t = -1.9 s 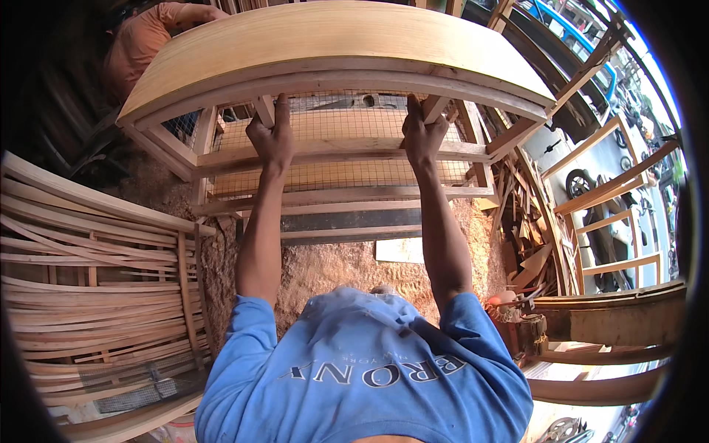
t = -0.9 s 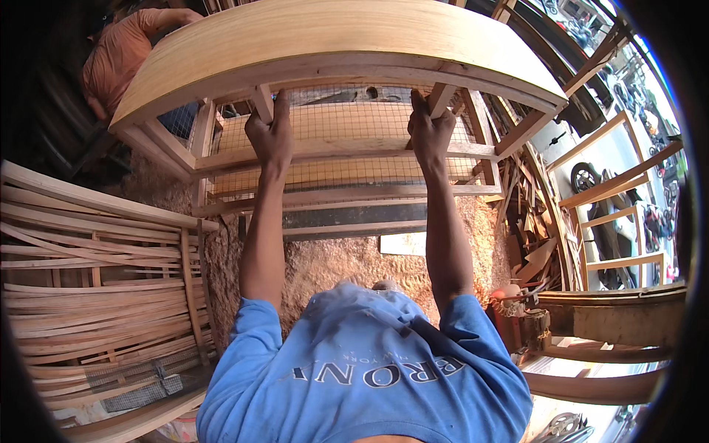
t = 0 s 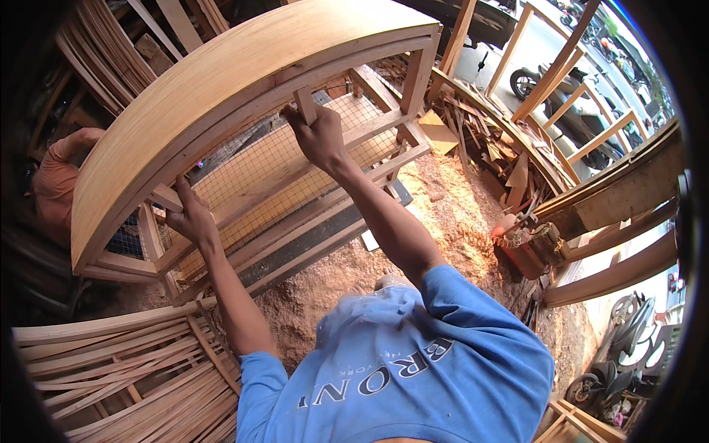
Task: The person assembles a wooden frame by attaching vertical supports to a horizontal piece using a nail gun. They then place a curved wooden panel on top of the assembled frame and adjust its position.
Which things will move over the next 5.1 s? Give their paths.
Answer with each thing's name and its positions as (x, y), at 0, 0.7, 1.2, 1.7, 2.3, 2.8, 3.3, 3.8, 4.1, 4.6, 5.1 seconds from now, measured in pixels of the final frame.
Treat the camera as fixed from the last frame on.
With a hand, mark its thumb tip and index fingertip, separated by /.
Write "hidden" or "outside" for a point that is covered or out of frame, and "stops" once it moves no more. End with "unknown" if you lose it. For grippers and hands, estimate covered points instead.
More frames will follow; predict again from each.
left hand: (178, 176)/(195, 193) (176, 176)/(184, 180) (176, 176)/(184, 179) (181, 175)/(195, 187) (185, 170)/(202, 189) stops
right hand: (285, 109)/(296, 128) (284, 105)/(292, 123) (285, 106)/(290, 121) (288, 104)/(298, 122) (297, 103)/(307, 122) (284, 96)/(295, 97) (227, 136)/(193, 97) (226, 129)/(196, 95) (225, 123)/(194, 101) stops

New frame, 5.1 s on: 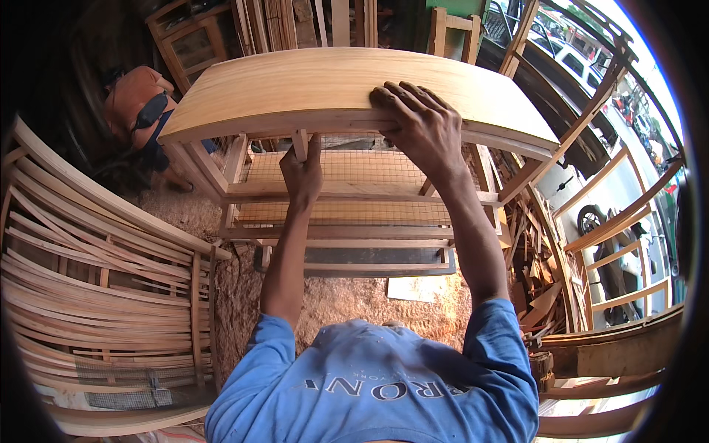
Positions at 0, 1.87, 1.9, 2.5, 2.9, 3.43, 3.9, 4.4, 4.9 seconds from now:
left hand: (315, 136)/(318, 159) (352, 116)/(375, 88) (349, 114)/(372, 88) (350, 96)/(363, 89) (347, 95)/(363, 88) (348, 95)/(363, 88) (349, 92)/(366, 89) (336, 100)/(362, 87) (340, 96)/(365, 89)
right hand: (382, 123)/(374, 95) (379, 124)/(382, 95) (381, 123)/(382, 96) (480, 147)/(503, 93) (494, 128)/(501, 102) (500, 123)/(502, 113) stops

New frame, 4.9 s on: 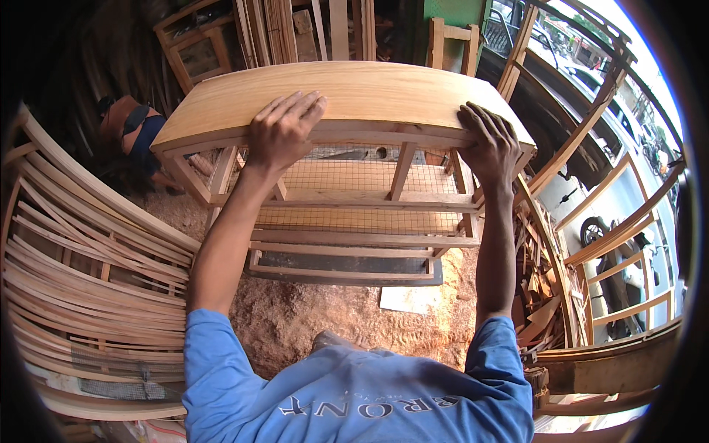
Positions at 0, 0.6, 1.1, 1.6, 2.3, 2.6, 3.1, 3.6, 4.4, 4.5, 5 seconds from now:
wooden frame with two crossbars: (337, 172) (340, 170) (341, 171) (340, 171) (340, 171) (340, 171) (337, 171) (338, 172) (336, 190) stops
left hand: (302, 109)/(326, 101) (293, 116)/(324, 98) (292, 119)/(323, 99) (291, 123)/(322, 98) (296, 110)/(325, 101) (295, 111)/(327, 101) (303, 108)/(327, 99) (308, 106)/(327, 99) (300, 115)/(328, 96) (300, 119)/(327, 96) (300, 110)/(327, 98)
right hand: (469, 125)/(463, 112) (467, 123)/(463, 110) (467, 126)/(463, 109) (467, 128)/(462, 111) (468, 128)/(461, 112) (469, 128)/(462, 112) (427, 174)/(434, 158) (346, 205)/(337, 194) (345, 252)/(336, 235) (346, 255)/(335, 239) (346, 240)/(333, 225)

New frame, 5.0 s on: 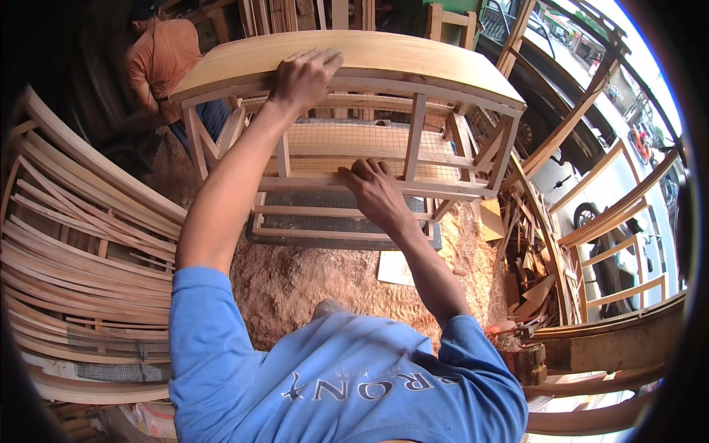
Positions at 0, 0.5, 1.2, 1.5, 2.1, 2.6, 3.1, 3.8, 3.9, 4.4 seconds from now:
wooden frame with two crossbars: (348, 134) (349, 121) (350, 118) (351, 119) (355, 120) (358, 147) (354, 160) (360, 121) stops
left hand: (318, 65)/(342, 56) (316, 65)/(340, 55) (318, 71)/(342, 54) (322, 65)/(344, 57) (325, 76)/(346, 66) (332, 163)/(347, 142) (332, 185)/(343, 173) (325, 99)/(350, 78) (325, 99)/(349, 81) (327, 96)/(338, 85)
right hand: (356, 184)/(344, 170) (348, 156)/(340, 145) (346, 155)/(339, 145) (348, 153)/(339, 145) (361, 153)/(359, 140) (413, 203)/(413, 193) (406, 220)/(408, 210) (397, 210)/(398, 196) (405, 186)/(412, 169) (395, 122)/(404, 113)

